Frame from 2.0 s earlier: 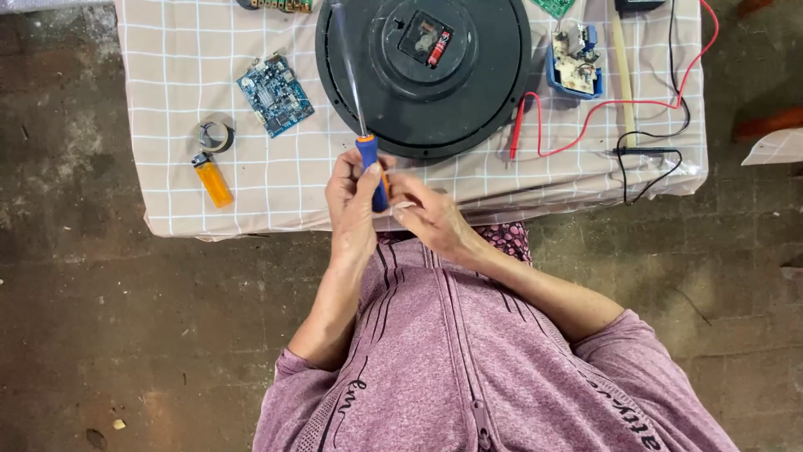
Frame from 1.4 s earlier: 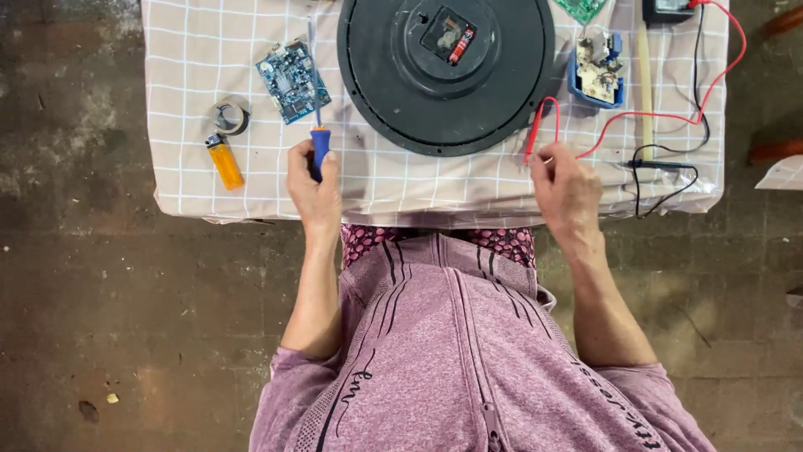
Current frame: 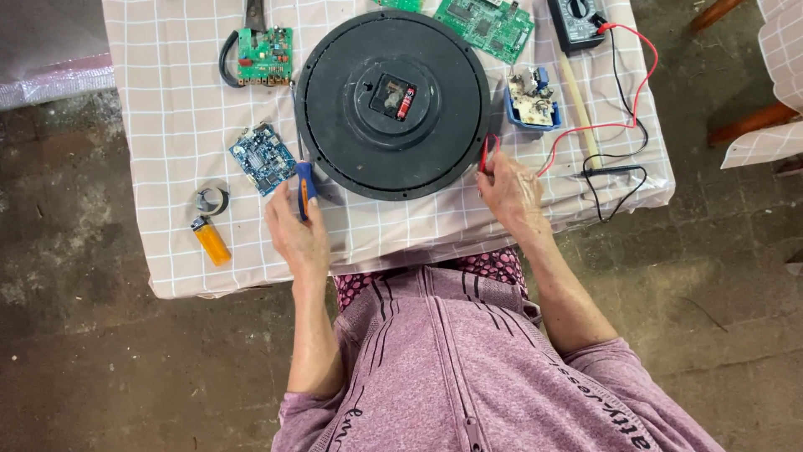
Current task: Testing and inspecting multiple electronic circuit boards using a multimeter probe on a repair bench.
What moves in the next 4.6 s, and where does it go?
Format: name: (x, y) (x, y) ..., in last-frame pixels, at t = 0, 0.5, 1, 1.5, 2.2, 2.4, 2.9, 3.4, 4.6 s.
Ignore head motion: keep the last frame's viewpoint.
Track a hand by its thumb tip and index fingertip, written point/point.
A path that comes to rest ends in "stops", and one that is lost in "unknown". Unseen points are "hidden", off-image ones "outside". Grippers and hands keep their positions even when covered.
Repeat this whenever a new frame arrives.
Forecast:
red multimeter probe: (486, 156) (484, 159) (513, 165) (546, 162) stops
large green circuit board with long metal connector: (484, 24) (484, 24) (484, 24) (484, 24) (484, 24) (484, 24) (489, 22) (492, 8) outside
left hand: (313, 204)/(287, 186) (324, 111)/(314, 85) (381, 42)/(378, 20) outside outside (466, 2)/outside (471, 5)/(468, 4) outside outside
right hand: (475, 177)/(489, 173) (492, 181)/(488, 184) (508, 184)/(509, 185) (523, 179)/(527, 174) (533, 176)/(532, 177) (532, 176)/(531, 177) (532, 175)/(532, 177) (532, 174)/(530, 176) (524, 175)/(522, 173)

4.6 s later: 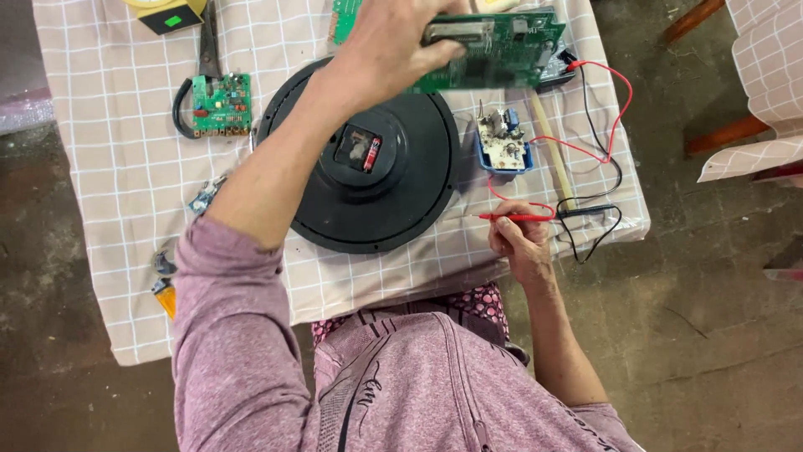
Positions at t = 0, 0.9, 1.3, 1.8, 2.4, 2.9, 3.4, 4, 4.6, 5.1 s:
red multimeter probe: (516, 217) (488, 221) (460, 209) (462, 202) (467, 218) (489, 250) (480, 278) (452, 281) (452, 288) (474, 290)
large green circuit board with long metal connector: (483, 53) (360, 309) (329, 299) (324, 307) (353, 281) (353, 302) (326, 372) (334, 397) (342, 401) (343, 387)
left hand: (454, 50)/(447, 23) (355, 257)/(348, 244) (328, 244)/(325, 238) (251, 291)/(288, 214) (307, 267)/(308, 270) (296, 278)/(295, 275) (281, 312)/(322, 256) (297, 321)/(340, 275) (310, 320)/(348, 277) (319, 321)/(345, 276)
right hand: (499, 220)/(497, 218) (502, 227)/(468, 198) (434, 205)/(429, 190) (437, 194)/(429, 184) (497, 217)/(451, 193) (510, 254)/(501, 240) (502, 285)/(488, 260) (466, 286)/(454, 264) (457, 294)/(445, 273) (481, 298)/(469, 278)

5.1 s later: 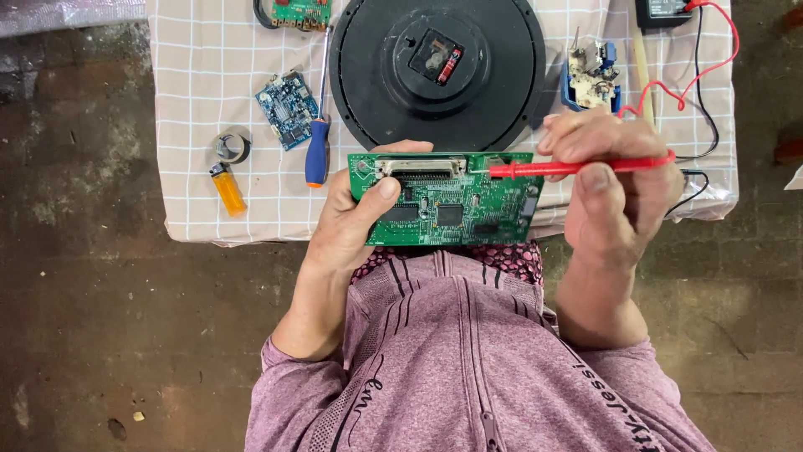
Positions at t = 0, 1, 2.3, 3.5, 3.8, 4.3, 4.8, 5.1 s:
red multimeter probe: (575, 167) (539, 199) (524, 213) (618, 151) (603, 138) (588, 127) stops
large green circuit board with long metal connector: (444, 198) (453, 171) (459, 170) (458, 167) (456, 167) (449, 170) stops
left hand: (398, 181)/(425, 151) (408, 186)/(413, 142) (406, 193)/(410, 148) (390, 158)/(410, 118) (388, 161)/(406, 122) (389, 165)/(402, 127) (388, 158)/(413, 126) (387, 155)/(412, 122)
right hand: (584, 172)/(569, 157) (536, 213)/(538, 191) (513, 230)/(522, 203) (641, 160)/(631, 141) (629, 142)/(612, 129) (615, 128)/(596, 117) (608, 128)/(593, 120) (607, 128)/(593, 122)

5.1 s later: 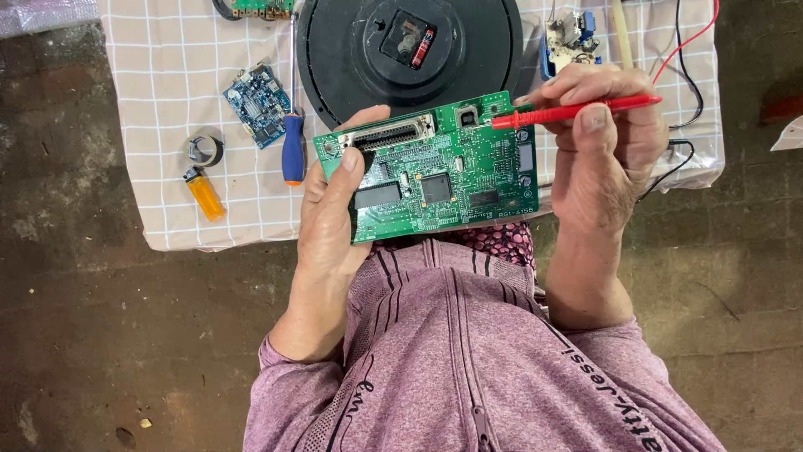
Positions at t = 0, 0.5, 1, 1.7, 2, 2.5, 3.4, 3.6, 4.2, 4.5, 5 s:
red multimeter probe: (572, 112) (577, 113) (591, 109) (604, 114) (594, 120) (590, 125) (572, 111) (573, 106) (561, 96) (553, 96) (564, 101)
large green circuit board with long metal connector: (430, 167) (429, 169) (425, 166) (406, 160) (407, 161) (405, 161) (389, 160) (383, 161) (372, 164) stops
left hand: (357, 151)/(383, 113) (356, 159)/(377, 117) (350, 155)/(372, 114) (327, 148)/(349, 110) (326, 153)/(347, 112) (327, 160)/(344, 116) (315, 177)/(323, 131) (313, 179)/(317, 134) (298, 188)/(302, 141) (296, 190)/(298, 146) (287, 182)/(296, 134)
right hand: (589, 106)/(574, 100) (598, 111)/(576, 101) (614, 102)/(593, 97) (632, 105)/(608, 103) (617, 112)/(602, 110) (617, 120)/(600, 113) (603, 106)/(581, 101) (611, 102)/(587, 93) (596, 91)/(571, 84) (584, 90)/(562, 85) (599, 96)/(575, 88)

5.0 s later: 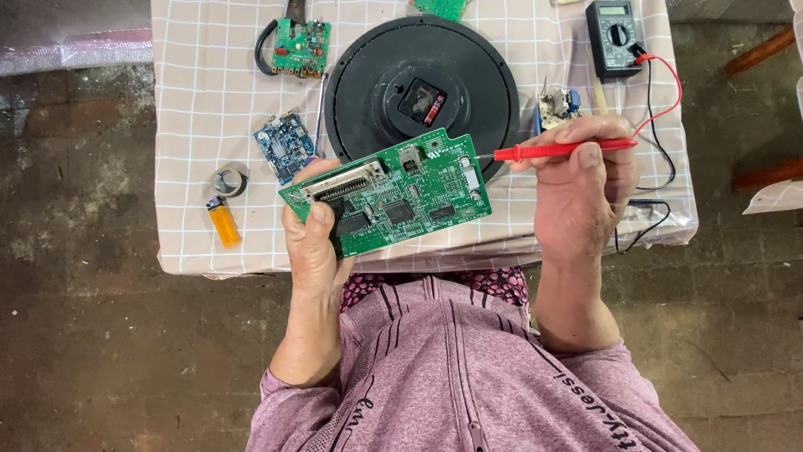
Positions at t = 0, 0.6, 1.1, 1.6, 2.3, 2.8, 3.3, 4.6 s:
red multimeter probe: (562, 149) (568, 156) (575, 170) (566, 193) (563, 193) (556, 195) (552, 204) (540, 210)
left hand: (321, 202)/(331, 164) (318, 191)/(329, 153) (316, 179)/(332, 141) (320, 176)/(339, 139) (316, 176)/(335, 140) (318, 177)/(338, 142) (320, 169)/(344, 137) (320, 167)/(344, 138)
right hand: (591, 146)/(571, 140) (599, 152)/(575, 146) (604, 169)/(579, 159) (588, 199)/(565, 182) (583, 203)/(562, 185) (578, 205)/(558, 188) (570, 211)/(550, 193) (556, 219)/(535, 199)

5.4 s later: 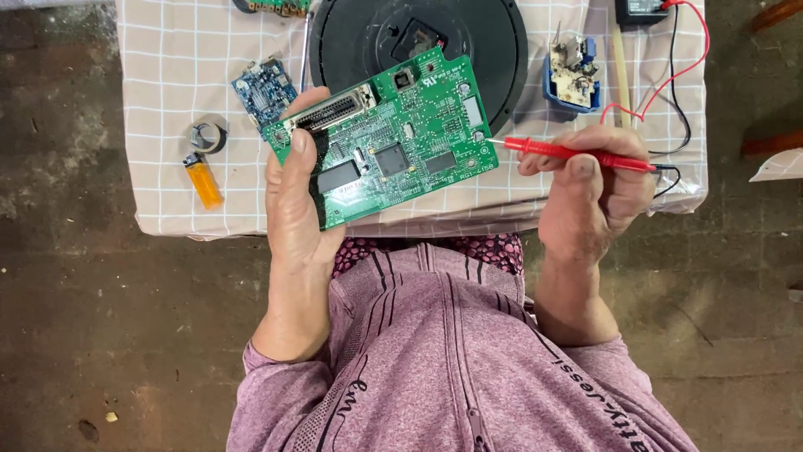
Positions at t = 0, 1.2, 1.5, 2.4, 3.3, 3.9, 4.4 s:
red multimeter probe: (575, 154) (550, 153) (554, 151) (545, 156) (558, 160) (556, 153) (552, 154)
large green circuit board with long metal connector: (384, 138) (387, 143) (390, 143) (403, 147) (404, 137) stops
left hand: (303, 136)/(322, 96) (305, 149)/(321, 104) (307, 154)/(323, 107) (322, 163)/(335, 113) (323, 150)/(333, 102) (316, 151)/(324, 102) (316, 149)/(324, 101)
right hand: (580, 157)/(573, 143) (563, 152)/(551, 143) (566, 150)/(552, 145) (556, 154)/(541, 147) (588, 153)/(566, 152) (585, 146)/(567, 145) (580, 147)/(559, 147)

